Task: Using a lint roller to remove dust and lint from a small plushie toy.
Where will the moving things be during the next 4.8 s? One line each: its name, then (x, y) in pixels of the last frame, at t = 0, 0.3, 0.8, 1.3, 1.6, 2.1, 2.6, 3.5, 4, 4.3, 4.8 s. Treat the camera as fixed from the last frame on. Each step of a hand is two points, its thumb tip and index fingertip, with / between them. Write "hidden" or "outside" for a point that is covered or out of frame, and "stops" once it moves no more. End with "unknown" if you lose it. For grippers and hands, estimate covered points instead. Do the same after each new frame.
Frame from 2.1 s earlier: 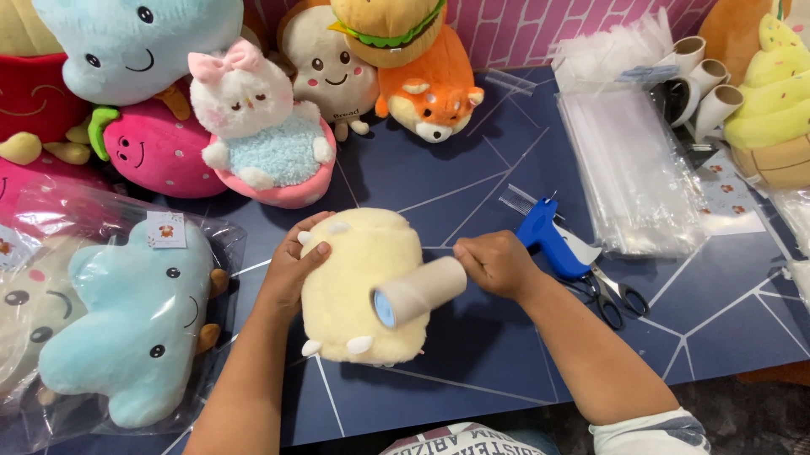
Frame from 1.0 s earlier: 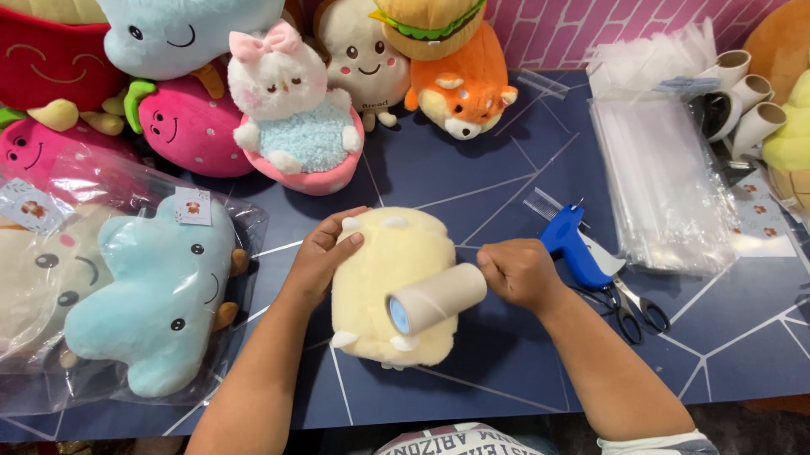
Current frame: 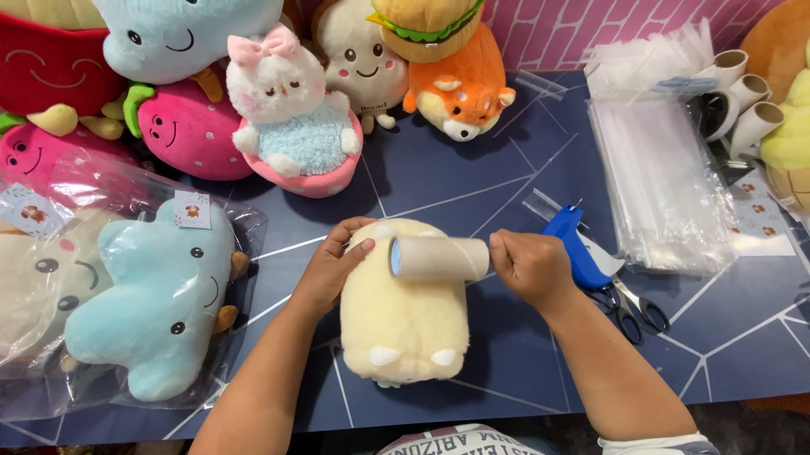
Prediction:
pale yellow sheep plushie: (404, 303) (392, 306) (397, 306) (393, 304) (394, 304) (393, 302) (420, 311) (422, 316) (400, 292) (368, 247) (376, 248)
lint roller with blue handle: (440, 259) (426, 297) (424, 292) (422, 301) (449, 204) (454, 201) (460, 220) (443, 238) (520, 172) (415, 260) (391, 297)
left hand: (370, 240)/(373, 223) (370, 241)/(371, 226) (373, 242)/(372, 226) (369, 240)/(369, 227) (367, 236)/(369, 225) (358, 250)/(373, 215) (411, 266)/(391, 231) (411, 276)/(391, 236) (369, 253)/(361, 218) (331, 237)/(302, 197) (338, 242)/(308, 199)
right hand: (494, 236)/(513, 267) (477, 257)/(502, 288) (475, 254)/(499, 287) (471, 259)/(492, 288) (497, 222)/(476, 237) (442, 276)/(468, 263) (426, 307)/(450, 282) (424, 307)/(434, 280) (481, 229)/(499, 235) (454, 272)/(460, 264) (429, 293)/(437, 283)

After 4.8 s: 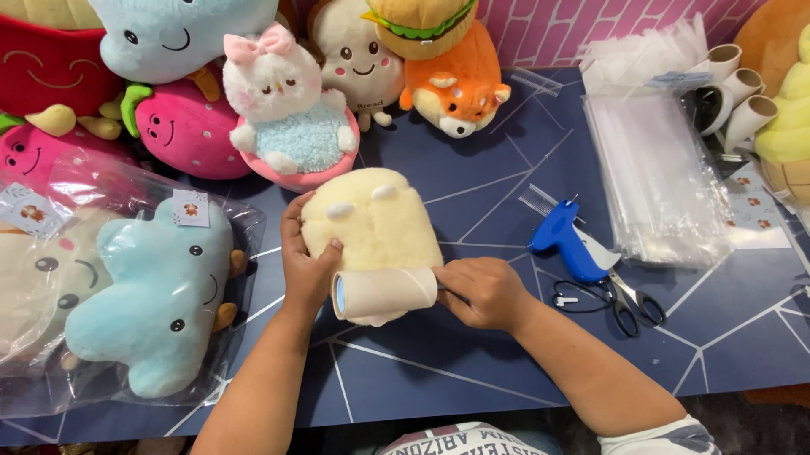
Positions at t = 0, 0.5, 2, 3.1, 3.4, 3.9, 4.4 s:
lint roller with blue handle: (387, 292) (441, 200) (431, 232) (433, 209) (401, 281) (402, 281) (395, 294)
left hand: (334, 239)/(304, 196) (411, 317)/(362, 272) (384, 299)/(360, 215) (349, 282)/(328, 210) (351, 281)/(331, 211) (361, 293)/(344, 216) (363, 290)/(340, 213)
right hand: (425, 288)/(433, 278) (468, 232)/(461, 234) (470, 250)/(473, 261) (457, 242)/(455, 257) (434, 286)/(450, 297) (440, 282)/(457, 294) (435, 289)/(448, 292)

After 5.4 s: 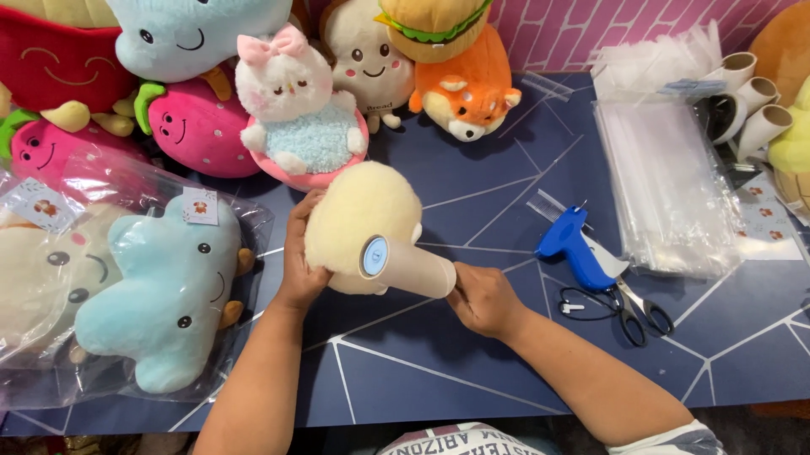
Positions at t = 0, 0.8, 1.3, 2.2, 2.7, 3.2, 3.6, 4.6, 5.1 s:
pale yellow sheep plushie: (363, 227) (381, 236) (376, 231) (377, 242) (382, 226) (367, 236) (364, 228) (372, 242) (357, 273)
lint roller with blue handle: (410, 268) (415, 252) (395, 275) (445, 200) (451, 212) (440, 205) (417, 243) (429, 226) (418, 225)
left hand: (340, 267)/(321, 199) (360, 246)/(325, 201) (342, 242)/(329, 207) (335, 262)/(348, 207) (345, 228)/(324, 179) (342, 235)/(333, 194) (339, 238)/(340, 197) (283, 220)/(305, 185) (302, 232)/(304, 201)
right hand: (442, 281)/(451, 292) (448, 272)/(454, 281) (433, 290)/(448, 294) (462, 236)/(451, 257) (470, 253)/(459, 271) (458, 248)/(444, 254) (446, 273)/(443, 272) (455, 258)/(449, 260) (444, 263)/(436, 253)

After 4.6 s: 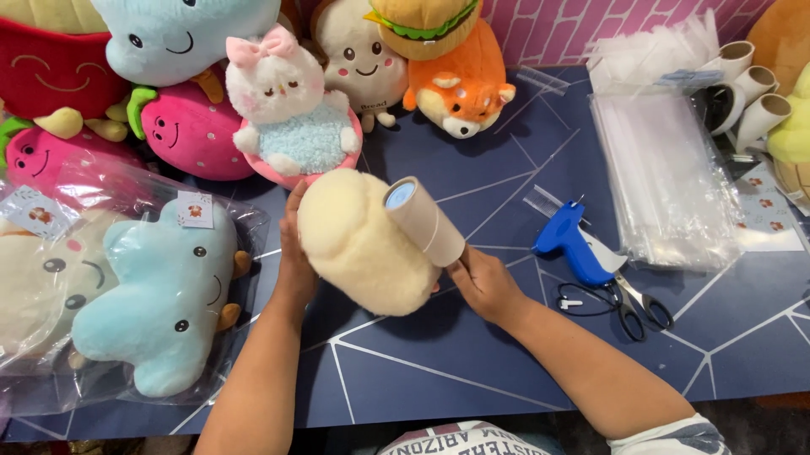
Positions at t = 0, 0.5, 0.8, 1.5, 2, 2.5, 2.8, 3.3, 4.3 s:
pale yellow sheep plushie: (368, 241) (355, 272) (356, 271) (373, 235) (370, 242) (366, 242) (363, 241) (361, 241) (392, 247)
lint roller with blue handle: (425, 224) (414, 224) (416, 222) (413, 238) (399, 257) (394, 266) (430, 201) (422, 211) (463, 237)
left hand: (278, 222)/(300, 186) (299, 232)/(300, 201) (292, 211)/(309, 203) (330, 236)/(324, 193) (320, 240)/(337, 205) (305, 222)/(333, 189) (322, 229)/(330, 192) (321, 230)/(328, 194) (351, 225)/(351, 202)
right hand: (452, 256)/(446, 257) (441, 261)/(433, 251) (414, 305)/(434, 257) (449, 256)/(445, 256) (437, 275)/(431, 269) (433, 284)/(432, 281) (455, 242)/(449, 238) (452, 250)/(446, 240) (436, 294)/(442, 281)

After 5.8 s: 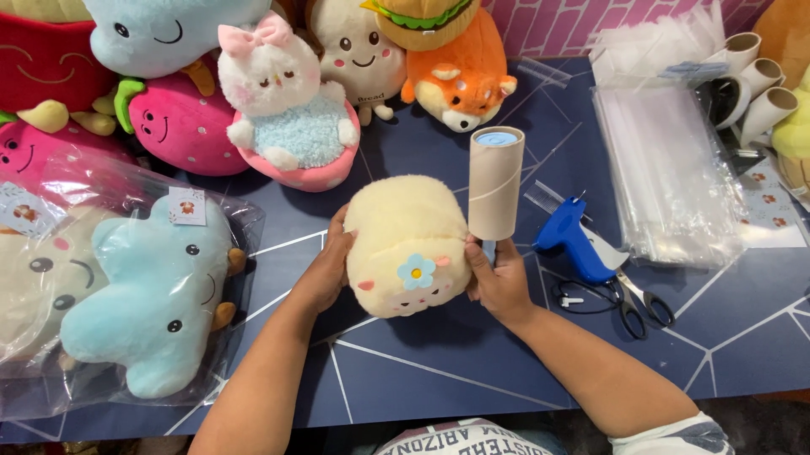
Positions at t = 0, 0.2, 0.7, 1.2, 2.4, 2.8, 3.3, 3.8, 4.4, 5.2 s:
pale yellow sheep plushie: (408, 245) (413, 254) (419, 271) (409, 259) (367, 198) (378, 201) (371, 210) (384, 217) (376, 216) (364, 223)
lint roller with blue handle: (495, 186) (513, 183) (526, 169) (518, 183) (399, 266) (407, 261) (425, 240) (412, 239) (445, 193) (443, 205)
left hand: (352, 228)/(354, 206) (351, 224)/(361, 223) (374, 335)/(373, 209) (387, 305)/(367, 218) (369, 251)/(314, 182) (384, 262)/(327, 191) (376, 259)/(337, 192) (362, 248)/(366, 224) (346, 246)/(366, 226) (352, 267)/(335, 184)
right hand: (470, 241)/(466, 245) (454, 277)/(477, 230) (483, 234)/(487, 220) (484, 237)/(485, 226) (445, 276)/(450, 274) (441, 267)/(453, 270) (444, 264)/(442, 252) (442, 264)/(452, 261) (458, 244)/(462, 234) (457, 260)/(458, 264)

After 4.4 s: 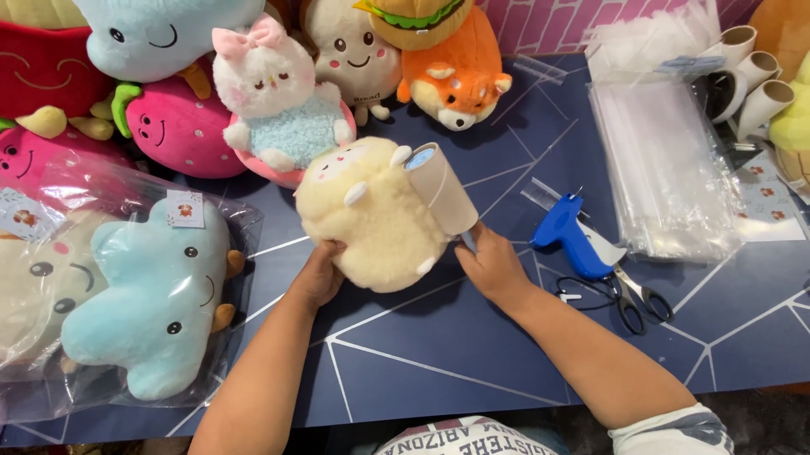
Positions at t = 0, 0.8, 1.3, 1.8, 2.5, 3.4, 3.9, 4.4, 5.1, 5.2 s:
pale yellow sheep plushie: (373, 215) (361, 222) (380, 242) (384, 244) (346, 254) (354, 264) (370, 245) stops
lint roller with blue handle: (442, 191) (440, 202) (428, 206) (437, 192) (398, 260) (401, 254) (435, 191) (420, 219) (397, 276) (413, 234)
left hand: (345, 244)/(364, 225) (350, 265)/(332, 183) (353, 251)/(354, 232) (343, 232)/(337, 233) (307, 204)/(313, 195) (325, 215)/(337, 189) (298, 218)/(319, 196) (333, 255)/(339, 203) (337, 257)/(343, 202) (340, 261)/(346, 203)
right hand: (456, 241)/(459, 231) (455, 257)/(456, 261) (460, 249)/(458, 238) (466, 245)/(466, 227) (435, 282)/(427, 261) (440, 278)/(445, 271) (445, 247)/(443, 236) (441, 263)/(454, 253) (430, 281)/(445, 281) (439, 265)/(455, 259)

